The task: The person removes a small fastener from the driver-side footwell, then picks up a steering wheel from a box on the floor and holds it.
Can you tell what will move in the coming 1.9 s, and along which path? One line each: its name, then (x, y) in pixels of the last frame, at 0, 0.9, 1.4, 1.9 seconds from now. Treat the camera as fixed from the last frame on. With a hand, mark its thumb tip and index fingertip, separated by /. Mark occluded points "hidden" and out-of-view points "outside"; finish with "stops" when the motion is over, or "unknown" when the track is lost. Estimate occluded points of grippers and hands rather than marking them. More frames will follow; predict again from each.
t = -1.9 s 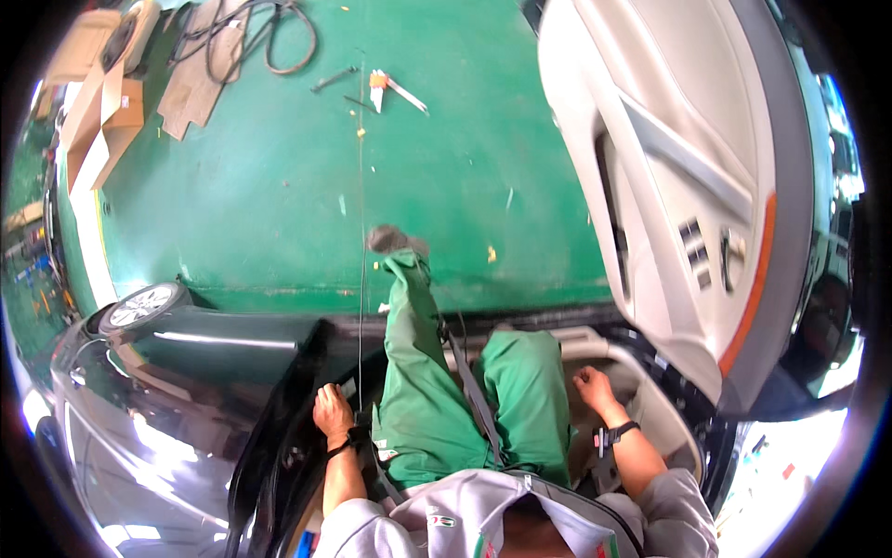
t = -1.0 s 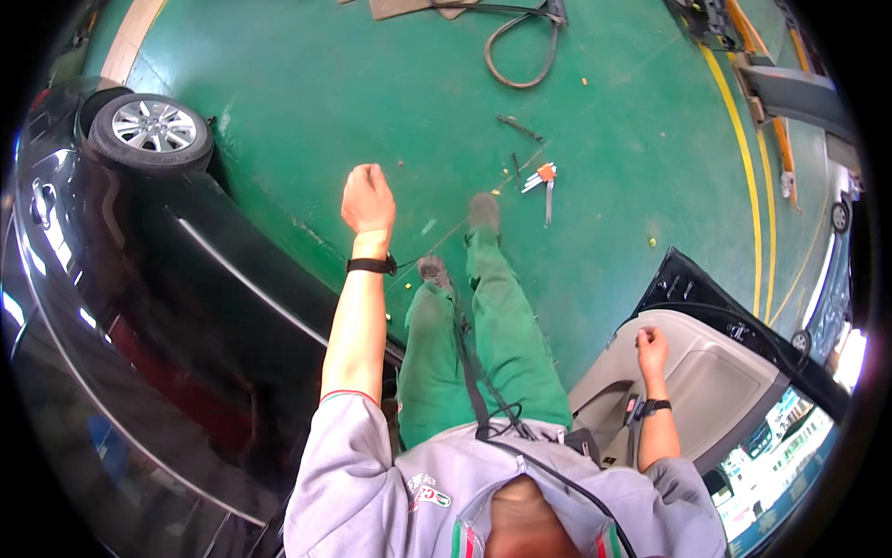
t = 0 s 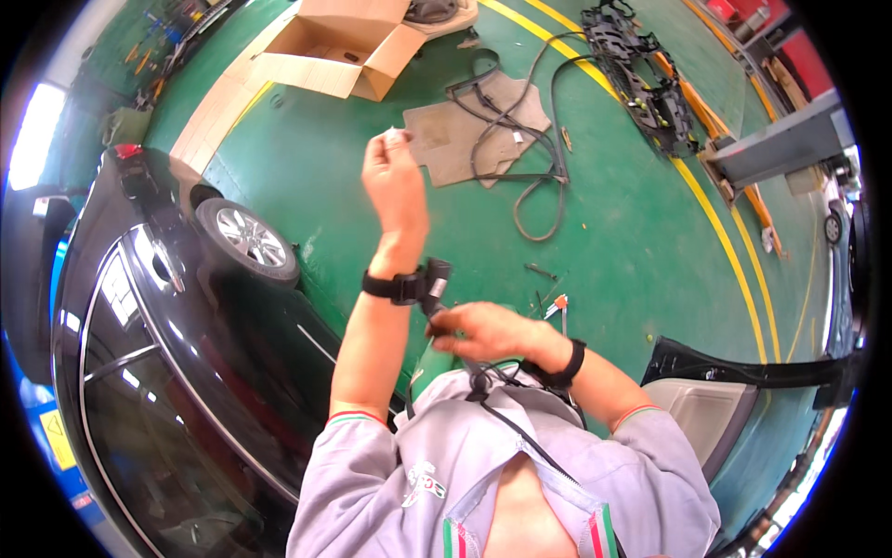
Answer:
left hand: (389, 134)/(406, 140) (374, 135)/(370, 141) (391, 124)/(387, 128) (434, 157)/(428, 162)
right hand: (446, 337)/(443, 327) (515, 305)/(508, 327) (556, 346)/(557, 346) (548, 328)/(542, 334)

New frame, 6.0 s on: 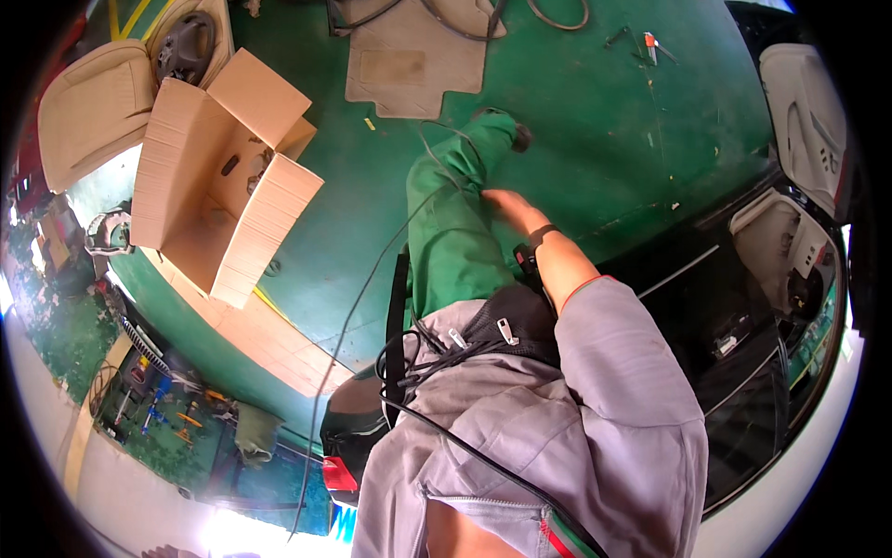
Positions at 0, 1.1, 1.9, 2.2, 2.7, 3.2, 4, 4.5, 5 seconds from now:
left hand: outside/(146, 553) (153, 329)/(170, 325) (192, 188)/(220, 182) (294, 99)/(314, 109) outside (330, 67)/(333, 80) (398, 223)/(375, 218) (381, 146)/(377, 160) (332, 183)/(339, 199)
right hand: (486, 192)/(480, 196) (628, 275)/(622, 288) (573, 190)/(580, 188) (538, 223)/(545, 226) (543, 256)/(550, 255) (511, 266)/(513, 265) (519, 217)/(517, 226) (506, 192)/(519, 205) (417, 115)/(425, 112)

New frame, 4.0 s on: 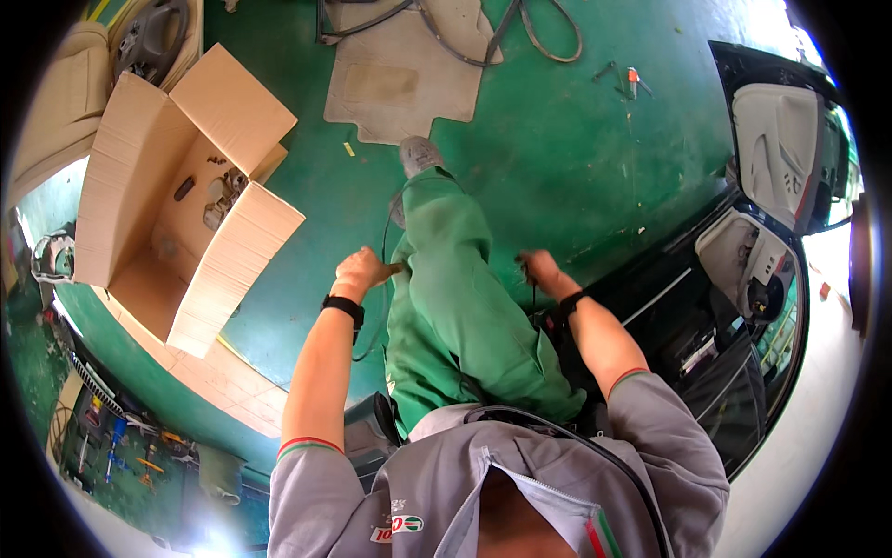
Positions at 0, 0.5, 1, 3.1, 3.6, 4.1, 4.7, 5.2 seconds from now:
left hand: (397, 268)/(367, 262) (384, 181)/(376, 195) (339, 228)/(343, 247) unknown
right hand: (518, 257)/(515, 266) (508, 232)/(517, 244) (468, 155)/(470, 151) (443, 318)/(413, 266) (556, 525)/(543, 460) (678, 531)/(680, 489) outside/(633, 512) (476, 488)/(460, 450)

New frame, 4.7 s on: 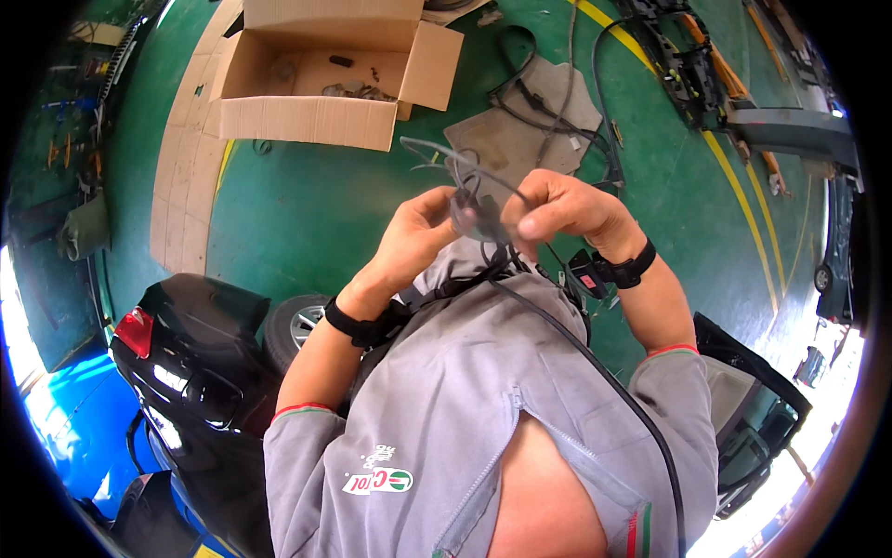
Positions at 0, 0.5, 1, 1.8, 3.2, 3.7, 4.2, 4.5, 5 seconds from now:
left hand: (476, 216)/(477, 199) (371, 244)/(376, 248) (372, 278)/(367, 277) (432, 290)/(426, 287) (434, 303)/(423, 285) (471, 271)/(443, 273) (487, 296)/(467, 286) (497, 280)/(475, 262) (494, 262)/(479, 232)
right hand: (526, 226)/(526, 241) (479, 189)/(485, 178) (439, 289)/(434, 273) (456, 252)/(459, 249) (490, 256)/(482, 249) (489, 259)/(480, 254) (493, 254)/(494, 248) (493, 252)/(496, 245) (503, 252)/(501, 243)

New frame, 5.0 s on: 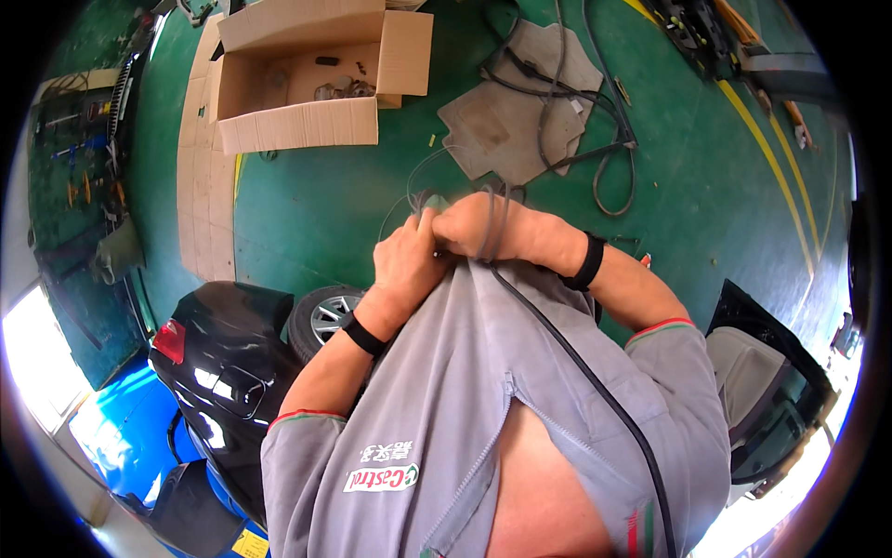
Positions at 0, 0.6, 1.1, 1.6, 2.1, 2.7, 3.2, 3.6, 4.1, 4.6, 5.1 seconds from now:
gray steering wheel with wood trim: hidden hidden outside outside outside outside outside outside outside outside (668, 54)
left hand: (451, 253)/(430, 225) (345, 182)/(358, 182) (287, 176)/(291, 179) (287, 184)/(298, 187) (326, 278)/(339, 278) (287, 234)/(291, 239) (268, 122)/(275, 128) outside outside outside outside
right hand: (452, 243)/(450, 235) (574, 225)/(557, 196) (579, 50)/(575, 51) outside (428, 3)/(427, 3) outside outside outside outside (610, 105)/(608, 110) (593, 205)/(600, 216)

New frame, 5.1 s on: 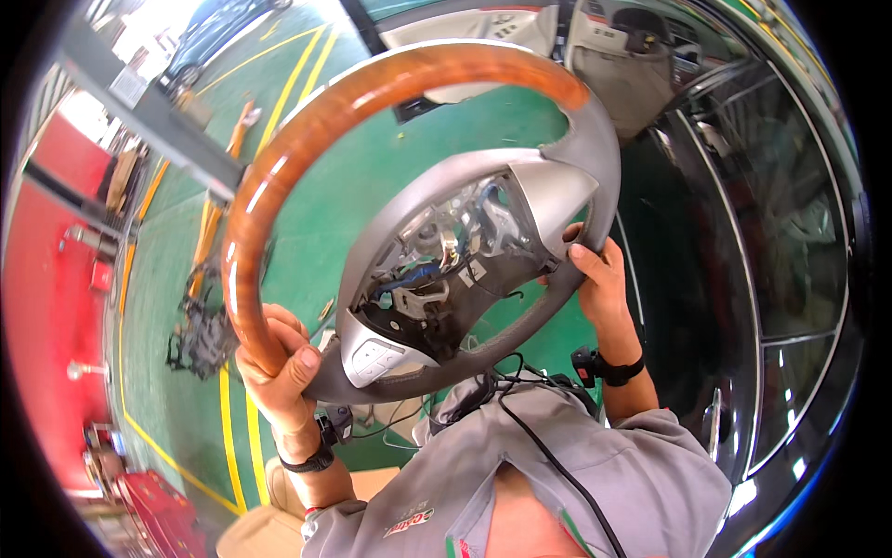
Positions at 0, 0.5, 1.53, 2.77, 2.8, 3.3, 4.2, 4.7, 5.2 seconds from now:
gray steering wheel with wood trim: (429, 237) (480, 201) (522, 151) (541, 93) (543, 93) (574, 94) (570, 92) (558, 95) (566, 91)
left hand: (318, 353)/(301, 354) (354, 183)/(336, 188) (445, 89)/(429, 99) (476, 24)/(482, 41) (480, 22)/(485, 39) (531, 12)/(528, 34) (525, 10)/(529, 27) (513, 32)/(504, 39) (520, 38)/(512, 41)
right hand: (575, 249)/(564, 237) (602, 226)/(600, 225) (614, 173)/(614, 173) (605, 101)/(607, 104) (607, 102)/(608, 105) (632, 112)/(633, 114) (632, 117)/(634, 121) (621, 106)/(621, 116) (627, 100)/(629, 111)

